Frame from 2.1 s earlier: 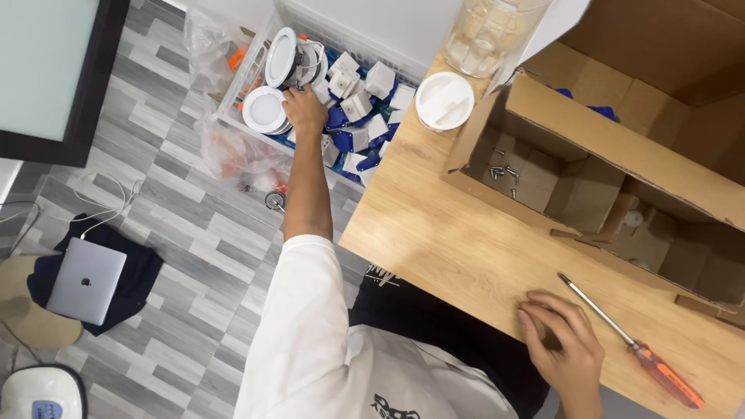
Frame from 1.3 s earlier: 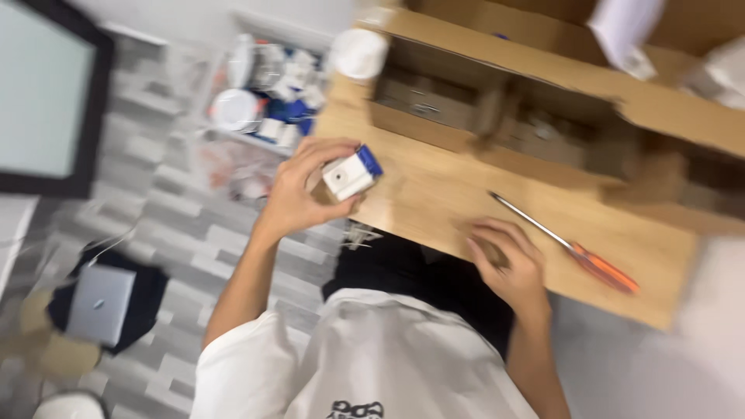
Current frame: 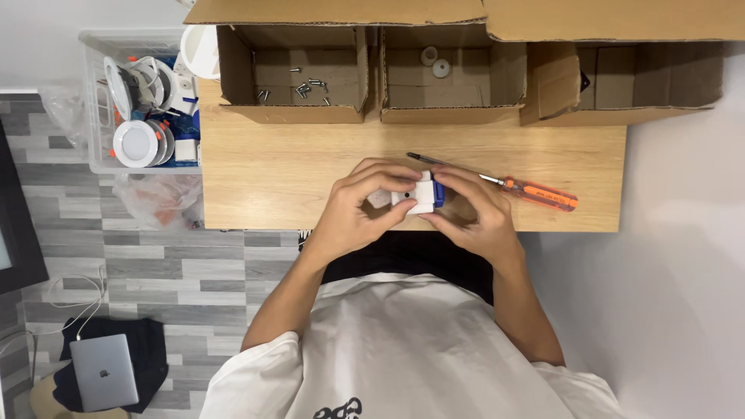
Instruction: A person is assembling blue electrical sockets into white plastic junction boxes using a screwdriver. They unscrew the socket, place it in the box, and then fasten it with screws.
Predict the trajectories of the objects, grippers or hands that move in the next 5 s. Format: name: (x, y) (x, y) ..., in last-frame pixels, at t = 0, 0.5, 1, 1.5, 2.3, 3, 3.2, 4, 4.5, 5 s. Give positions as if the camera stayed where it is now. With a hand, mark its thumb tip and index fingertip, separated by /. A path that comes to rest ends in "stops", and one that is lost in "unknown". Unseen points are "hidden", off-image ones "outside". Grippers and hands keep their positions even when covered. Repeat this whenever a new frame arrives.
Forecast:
left hand: (421, 210)/(421, 196) (426, 218)/(423, 183) (429, 217)/(412, 184) (402, 209)/(409, 174) (415, 206)/(422, 197) (408, 207)/(412, 210) (426, 216)/(416, 189) (415, 208)/(419, 197) (412, 216)/(414, 202) (425, 195)/(410, 177)

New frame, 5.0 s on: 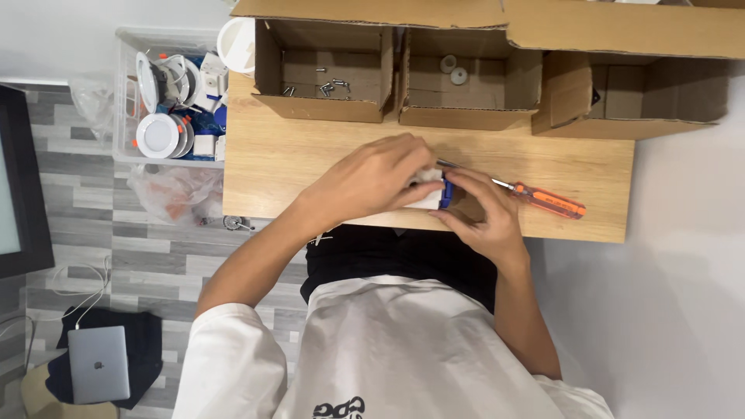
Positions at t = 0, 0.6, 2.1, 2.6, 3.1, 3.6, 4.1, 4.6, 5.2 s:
white junction box with blue socket: (427, 190) (425, 190) (416, 173) stops
orange-handled screwdriver: (509, 186) (509, 186) (556, 222) (533, 215) (526, 213) stops
small round white plastic cap: hidden (448, 106) (467, 87) stops
left hand: (441, 192)/(428, 175) (455, 124)/(465, 100) (435, 196)/(440, 177) (438, 198)/(441, 176) (436, 198)/(440, 179) stops
right hand: (434, 215)/(449, 181) (435, 216)/(449, 183) (611, 245)/(613, 233) (585, 232)/(588, 224) (583, 217)/(570, 225) (560, 234)/(567, 219) (570, 213)/(559, 226) (556, 234)/(578, 226) (568, 229)/(577, 220)

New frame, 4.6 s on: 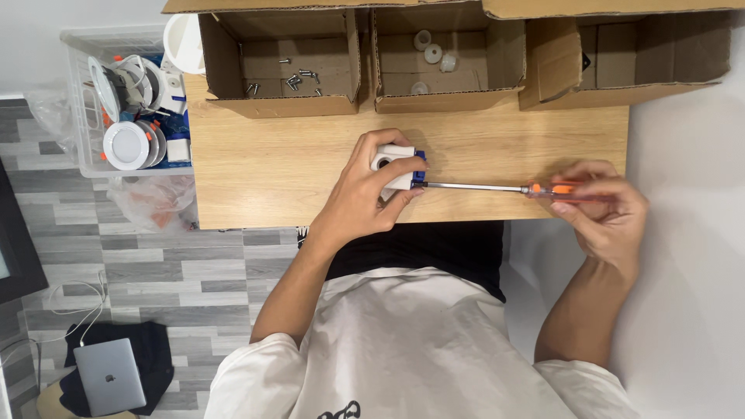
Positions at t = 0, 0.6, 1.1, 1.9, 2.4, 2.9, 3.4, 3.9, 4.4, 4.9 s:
right hand: (556, 212)/(578, 201) (567, 204)/(576, 194) (573, 192)/(563, 195) (571, 198)/(566, 192) (579, 214)/(561, 177) (568, 209)/(578, 199) (574, 199)/(564, 195) (563, 216)/(576, 204) (570, 210)/(575, 198) (588, 203)/(563, 197)

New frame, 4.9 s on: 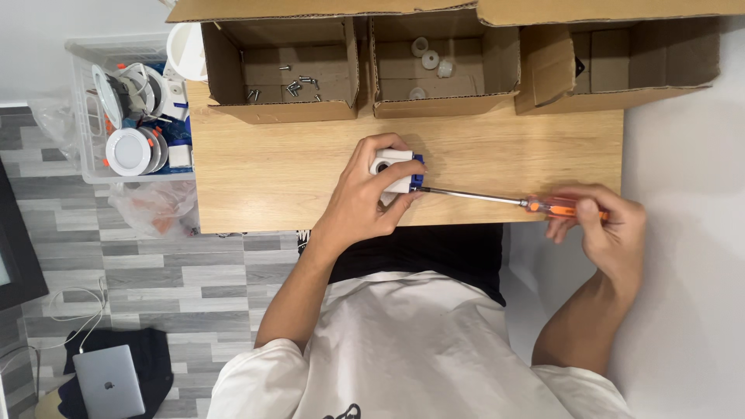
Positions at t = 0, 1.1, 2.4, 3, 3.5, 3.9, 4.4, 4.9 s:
orange-handled screwdriver: (520, 203) (522, 200) (522, 203) (523, 204) (532, 204) (535, 201) (541, 190) (536, 194)
small silver screw: (416, 189) (416, 189) (417, 189) (425, 192) (349, 112) hidden hidden hidden
left hand: (423, 196)/(424, 175) (423, 196)/(424, 175) (419, 196)/(423, 176) (424, 198)/(428, 199) (338, 123)/(349, 132) (350, 116)/(346, 110) (422, 200)/(406, 156) (414, 194)/(417, 171)
right hand: (584, 206)/(560, 201) (567, 219)/(574, 206) (562, 221)/(570, 210) (565, 223)/(570, 211) (579, 225)/(584, 214) (583, 234)/(585, 211) (603, 212)/(600, 203) (600, 212)/(598, 204)

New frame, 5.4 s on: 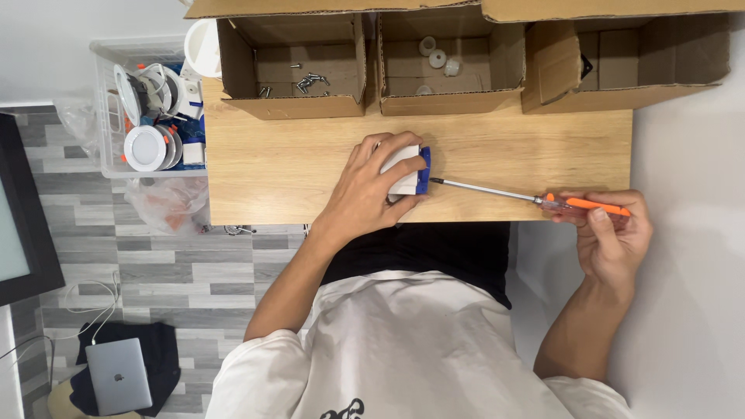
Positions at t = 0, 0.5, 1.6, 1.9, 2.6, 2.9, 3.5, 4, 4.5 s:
right hand: (598, 214)/(597, 208) (593, 212)/(591, 206) (572, 218)/(582, 207) (593, 193)/(567, 190) (601, 208)/(579, 189) (578, 200)/(576, 197) (581, 190)/(572, 202) (562, 215)/(586, 184) (576, 208)/(585, 197)

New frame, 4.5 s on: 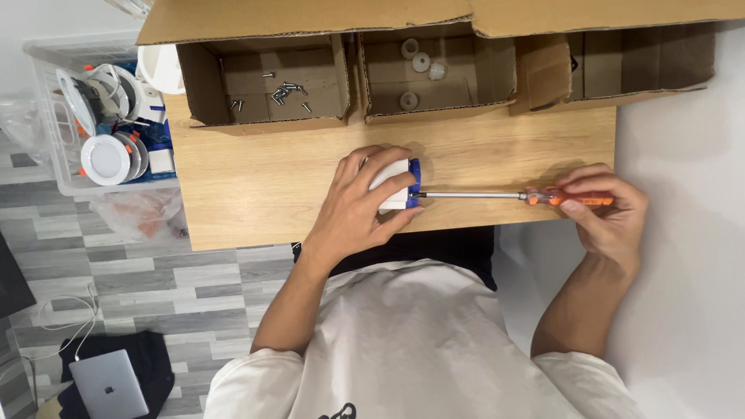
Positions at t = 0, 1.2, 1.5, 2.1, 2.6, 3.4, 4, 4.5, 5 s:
orange-handled screwdriver: (518, 196) (517, 196) (521, 197) (519, 196) (518, 196) (521, 191) (521, 192) (535, 190) (537, 187)
small silver screw: (414, 194) (412, 189) (414, 192) (413, 192) (414, 193) (413, 182) (340, 137) (307, 54) (307, 54)
left hand: (424, 211)/(416, 187) (428, 212)/(418, 186) (427, 212)/(418, 186) (427, 211)/(418, 185) (427, 211)/(417, 185) (421, 211)/(416, 182) (350, 161)/(340, 158) (343, 151)/(316, 151) (415, 212)/(407, 159)
right hand: (565, 206)/(573, 196) (574, 191)/(561, 201) (565, 213)/(577, 202) (571, 200)/(568, 195) (571, 222)/(571, 182) (570, 213)/(581, 206) (570, 212)/(579, 204) (596, 210)/(594, 195) (604, 211)/(607, 197)

